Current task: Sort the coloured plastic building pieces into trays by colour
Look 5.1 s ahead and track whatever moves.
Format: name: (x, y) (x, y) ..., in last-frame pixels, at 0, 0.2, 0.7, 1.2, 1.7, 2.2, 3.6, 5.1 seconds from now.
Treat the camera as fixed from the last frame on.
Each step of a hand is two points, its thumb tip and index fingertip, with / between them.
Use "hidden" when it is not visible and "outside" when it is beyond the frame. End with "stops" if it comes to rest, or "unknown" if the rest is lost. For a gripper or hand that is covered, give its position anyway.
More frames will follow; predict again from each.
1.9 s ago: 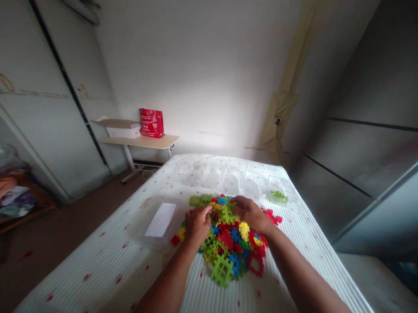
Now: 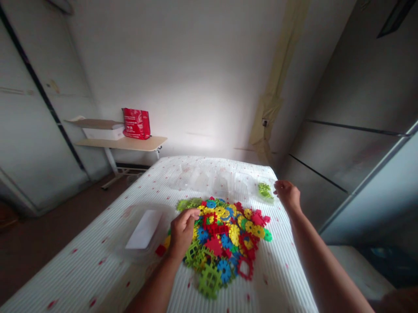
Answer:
light green square lattice piece: (209, 281) (209, 281) (209, 281) (227, 258) (230, 251) (230, 251) (229, 249) (232, 240)
pile of coloured plastic pieces: (221, 237) (221, 237) (221, 237) (222, 233) (224, 237) (225, 245) stops
left hand: (193, 215)/(200, 214) (193, 216)/(200, 214) (210, 302)/(224, 252) (226, 266)/(236, 237) (215, 241)/(222, 223) (193, 235)/(201, 228) stops
right hand: (274, 180)/(274, 181) (266, 207)/(263, 207) (269, 216)/(266, 217) (265, 219)/(262, 220) (264, 219)/(261, 221) (265, 219)/(262, 220) (234, 254)/(232, 239) (232, 245)/(233, 243)

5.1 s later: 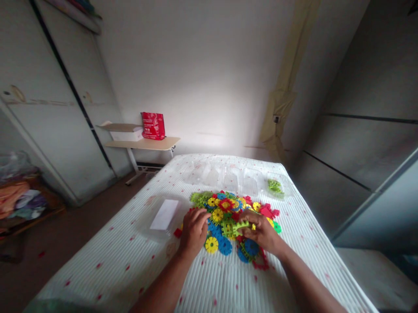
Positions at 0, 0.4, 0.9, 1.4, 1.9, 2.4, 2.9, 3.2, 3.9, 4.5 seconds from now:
light green square lattice piece: (240, 226) (229, 229) (227, 229) (234, 219) (259, 204) (266, 206) (260, 209) (260, 208) (292, 182) (275, 186)
right hand: (240, 230)/(241, 229) (232, 236)/(228, 226) (232, 239)/(223, 222) (236, 225)/(233, 215) (257, 206)/(261, 202) (264, 208)/(263, 202) (262, 213)/(259, 201) (262, 215)/(259, 200) (289, 181)/(294, 177) (282, 206)/(280, 210)

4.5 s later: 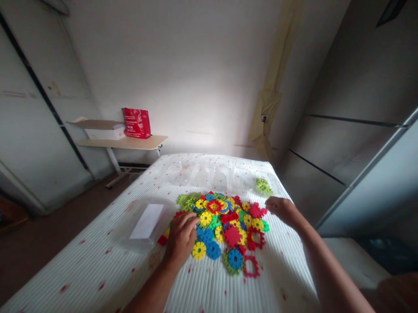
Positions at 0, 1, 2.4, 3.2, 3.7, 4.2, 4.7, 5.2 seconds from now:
light green solid gear piece: hidden hidden hidden (193, 220) (199, 224) (200, 223) (200, 223) (184, 213)
left hand: (192, 225)/(200, 220) (195, 230)/(203, 228) (202, 228)/(209, 221) (183, 222)/(188, 209) (191, 223)/(196, 210) (192, 227)/(199, 213) (191, 226)/(198, 212) (178, 221)/(177, 205)
right hand: (269, 205)/(267, 209) (258, 209)/(255, 211) (257, 211)/(255, 212) (257, 211)/(255, 213) (257, 211)/(254, 213) (263, 208)/(260, 210) (260, 210)/(257, 212) (259, 210)/(257, 211)

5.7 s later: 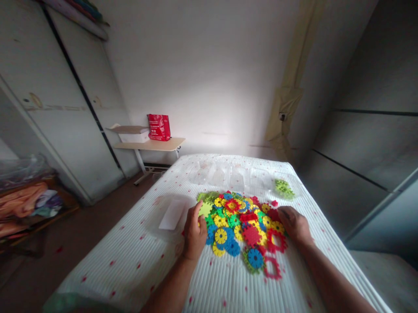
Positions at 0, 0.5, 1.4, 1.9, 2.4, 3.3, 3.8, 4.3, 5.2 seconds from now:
light green solid gear piece: (206, 210) (212, 214) (215, 215) (222, 218) (260, 193) hidden hidden hidden hidden
left hand: (200, 216)/(201, 202) (206, 219)/(208, 206) (208, 218)/(207, 203) (215, 224)/(211, 204) (211, 219)/(208, 204) (210, 224)/(217, 222) (212, 226)/(220, 224) (222, 237)/(231, 239) (205, 221)/(213, 217)
right hand: (279, 212)/(277, 213) (248, 198)/(245, 195) (238, 207)/(237, 208) (233, 219)/(225, 215) (265, 197)/(266, 196) (219, 199)/(216, 196) (226, 215)/(225, 214) unknown

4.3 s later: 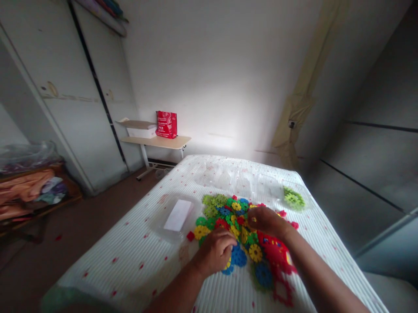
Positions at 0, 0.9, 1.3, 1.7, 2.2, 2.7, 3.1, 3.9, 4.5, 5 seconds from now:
light green building piece: (219, 201) (214, 202) (211, 200) (217, 196) (296, 184) (290, 191) hidden hidden hidden hidden
light green gear piece: hidden hidden hidden (208, 200) (208, 200) (208, 200) (208, 200) (208, 200) (208, 209) (209, 206)
left hand: (229, 245)/(239, 248) (212, 226)/(221, 222) (213, 225)/(220, 223) (214, 226)/(220, 223) (217, 226)/(223, 224) (216, 226)/(222, 224) (217, 228)/(224, 226) (196, 219)/(194, 205) stops

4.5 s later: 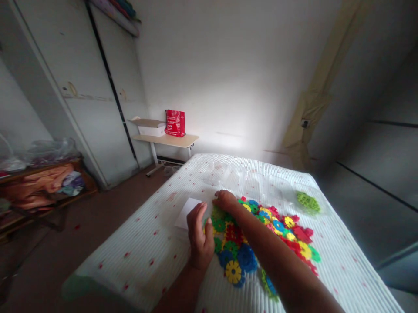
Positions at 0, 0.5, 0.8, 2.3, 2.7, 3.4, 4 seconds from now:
light green gear piece: (216, 209) (218, 206) (218, 207) (312, 186) (305, 195) hidden hidden
left hand: (208, 221)/(205, 205) (208, 220)/(206, 205) (208, 219)/(206, 204) (220, 224)/(228, 214) (221, 223)/(227, 215) (246, 259)/(247, 230) (250, 249)/(248, 229)
right hand: (215, 202)/(216, 197) (221, 204)/(219, 198) (218, 208)/(219, 201) (312, 181)/(316, 180) (322, 187)/(322, 187) (317, 236)/(312, 230) (274, 232)/(267, 221)

